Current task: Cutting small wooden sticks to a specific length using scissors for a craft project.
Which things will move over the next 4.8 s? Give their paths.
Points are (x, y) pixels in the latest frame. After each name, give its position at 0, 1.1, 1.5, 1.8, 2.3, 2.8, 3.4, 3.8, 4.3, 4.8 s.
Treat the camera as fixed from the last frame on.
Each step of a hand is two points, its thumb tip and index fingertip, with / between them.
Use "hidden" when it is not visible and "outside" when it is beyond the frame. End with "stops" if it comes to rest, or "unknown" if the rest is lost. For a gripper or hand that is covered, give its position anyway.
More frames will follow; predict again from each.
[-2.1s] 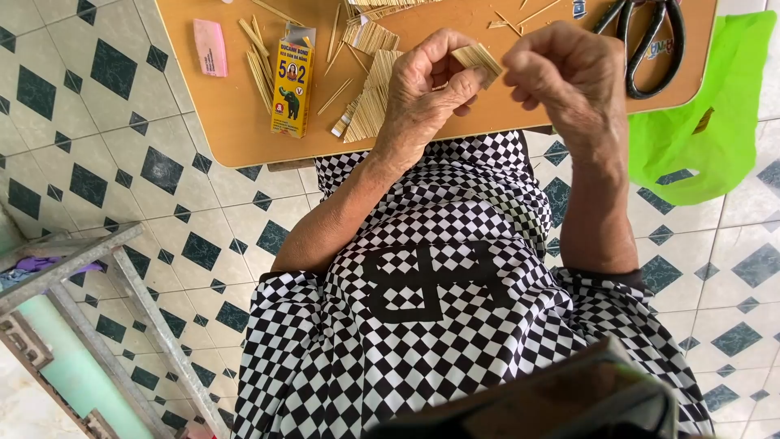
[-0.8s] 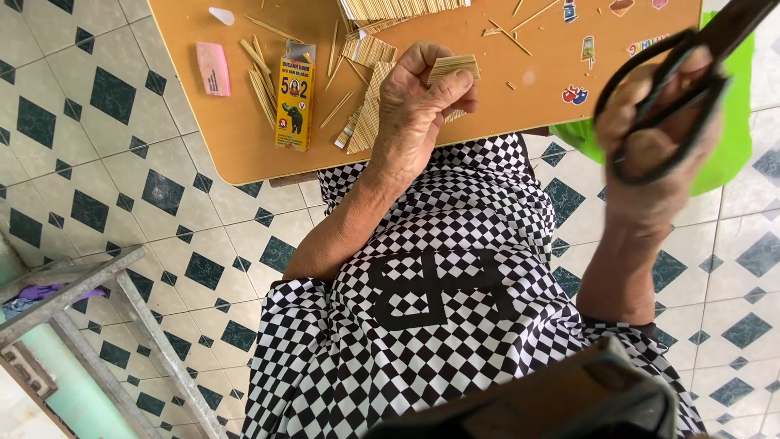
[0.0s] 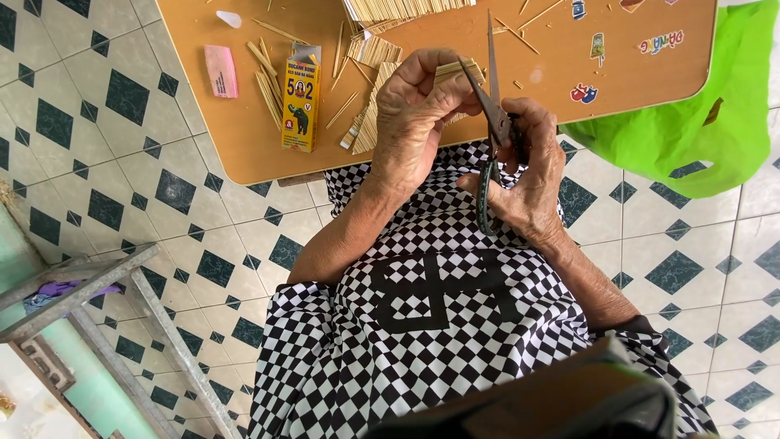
left hand: (468, 85)/(459, 67) (472, 86)/(471, 57) (473, 86)/(478, 86) (476, 84)/(480, 87) (481, 86)/(482, 93) stops
right hand: (457, 179)/(506, 109) (458, 158)/(503, 106) (458, 159)/(503, 108) (462, 155)/(504, 106) (478, 147)/(503, 118) (485, 149)/(505, 123) (467, 157)/(504, 116) (466, 166)/(509, 110) (465, 157)/(502, 114) (470, 150)/(498, 118)

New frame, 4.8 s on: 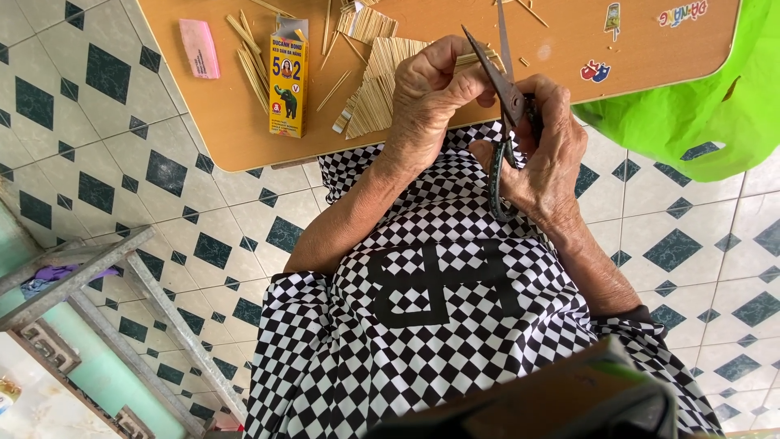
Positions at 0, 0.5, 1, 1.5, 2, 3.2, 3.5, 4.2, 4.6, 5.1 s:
black-handled metal scissors: (512, 102) (519, 107) (521, 102) (524, 102) (520, 100) (529, 103) (532, 103) (532, 100) (542, 104) (549, 101)
small flat panel of wooden sticks: (475, 57) (482, 61) (481, 57) (482, 55) (481, 50) (493, 55) (500, 62) (498, 56) stops
left hand: (493, 70)/(492, 74) (495, 78)/(496, 75) (495, 71)/(497, 72) (494, 64)/(502, 67) (488, 65)/(497, 62) (499, 72)/(509, 59) (500, 82)/(507, 64) (504, 74)/(511, 62) (511, 70)/(515, 62) (514, 65)/(520, 58)
right hand: (474, 139)/(505, 102) (490, 139)/(522, 112) (495, 134)/(524, 109) (490, 131)/(525, 105) (500, 122)/(526, 97) (489, 134)/(534, 97) (494, 130)/(539, 93) (503, 121)/(537, 95) (514, 111)/(539, 103) (508, 132)/(553, 99)

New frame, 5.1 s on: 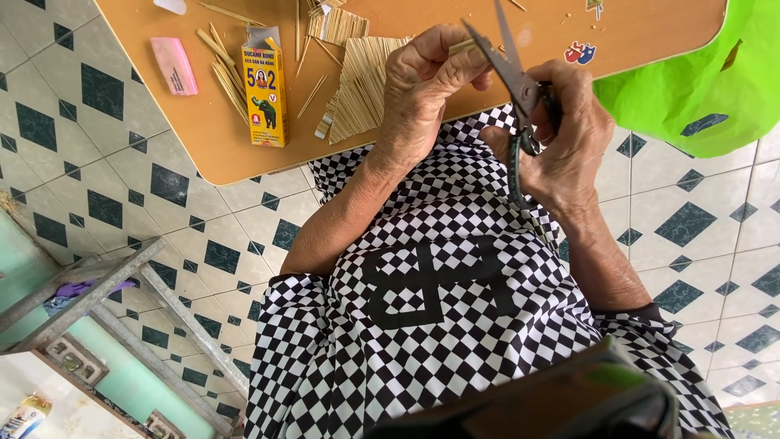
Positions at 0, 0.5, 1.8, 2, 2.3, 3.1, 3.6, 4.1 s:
black-handled metal scissors: (524, 93) (516, 96) (531, 100) (552, 86) (521, 93) (519, 97) (619, 19) outside
small flat panel of wooden sticks: (468, 45) (474, 53) (478, 52) (476, 45) (475, 48) (476, 50) (458, 30) (451, 12)
left hand: (482, 60)/(488, 51) (485, 68)/(491, 57) (487, 69)/(491, 60) (482, 61)/(489, 53) (484, 64)/(493, 56) (486, 65)/(492, 60) (466, 44)/(470, 39) (461, 24)/(462, 14)
right hand: (484, 128)/(530, 90) (482, 125)/(528, 85) (494, 114)/(522, 94) (501, 120)/(553, 86) (479, 120)/(533, 86) (481, 122)/(523, 93) (581, 60)/(640, 7) outside

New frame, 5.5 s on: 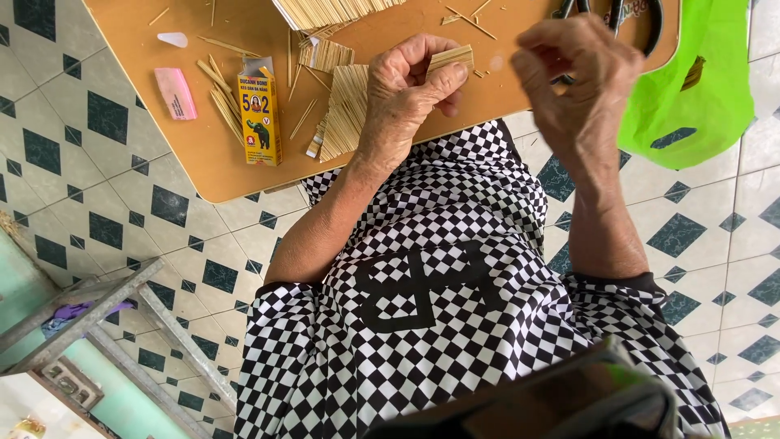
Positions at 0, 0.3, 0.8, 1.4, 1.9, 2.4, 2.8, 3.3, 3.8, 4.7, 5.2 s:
small flat panel of wooden sticks: (452, 59) (453, 79) (430, 29) outside outside outside outside outside stops
left hand: (462, 67)/(462, 65) (470, 83)/(468, 73) (428, 55)/(428, 45) (413, 50)/(410, 14) (414, 42)/(416, 7) stops
right hand: (527, 41)/(526, 50) (468, 63)/(477, 67) (447, 30)/(454, 41) outside/(445, 10) outside/(437, 3) outside/(435, 1) outside/(435, 3) stops

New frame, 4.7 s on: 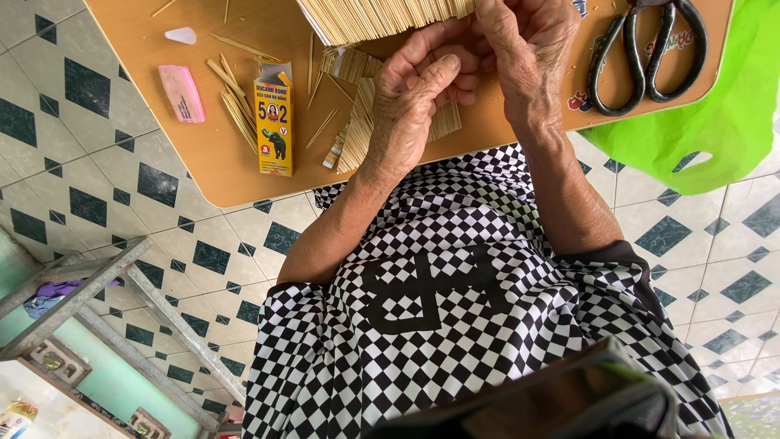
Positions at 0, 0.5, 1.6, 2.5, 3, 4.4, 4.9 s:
black-handled metal scissors: (650, 5) (650, 5) (650, 5) (650, 5) (650, 5) (644, 27) (652, 16)
small flat panel of wooden sticks: (466, 6) (466, 8) (471, 8) (476, 0) (468, 3) (486, 105) (481, 100)
left hand: (454, 60)/(463, 25) (455, 63)/(465, 25) (451, 63)/(458, 27) (458, 110)/(468, 83) (449, 119)/(460, 95) (494, 105)/(485, 105) (487, 113)/(491, 84)
right hand: outside/(480, 25) outside/(482, 29) outside/(485, 27) outside/(490, 19) (480, 3)/(476, 15) (623, 74)/(677, 43) (643, 51)/(685, 42)

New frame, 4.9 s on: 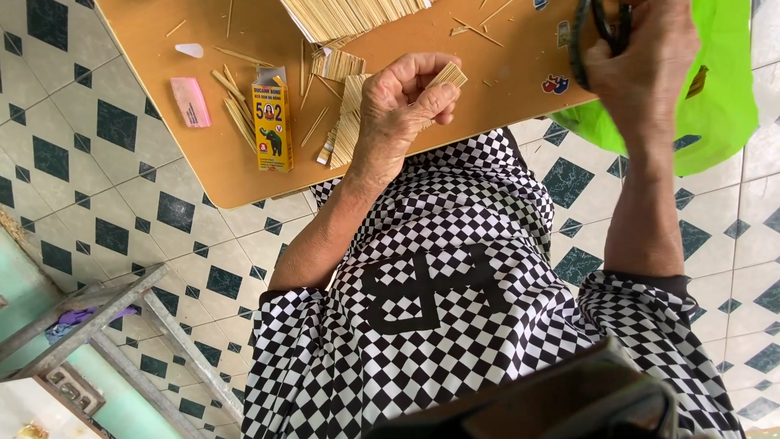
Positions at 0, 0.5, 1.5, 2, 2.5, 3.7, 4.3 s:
black-handled metal scissors: (613, 10) (537, 107) (486, 122) (483, 123) (481, 123) (497, 129) (495, 132)
small flat panel of wooden sticks: (447, 79) (445, 82) (440, 94) (440, 94) (442, 91) (454, 100) (449, 100)
left hand: (453, 89)/(455, 65) (453, 90)/(451, 82) (449, 106)/(444, 97) (449, 106)/(445, 92) (447, 100)/(448, 87) (455, 107)/(455, 101) (453, 103)/(455, 102)
right hand: (602, 34)/(636, 19) (535, 155)/(537, 99) (466, 176)/(503, 101) (465, 157)/(499, 104) (486, 158)/(494, 114) (473, 159)/(511, 111) (489, 142)/(504, 124)

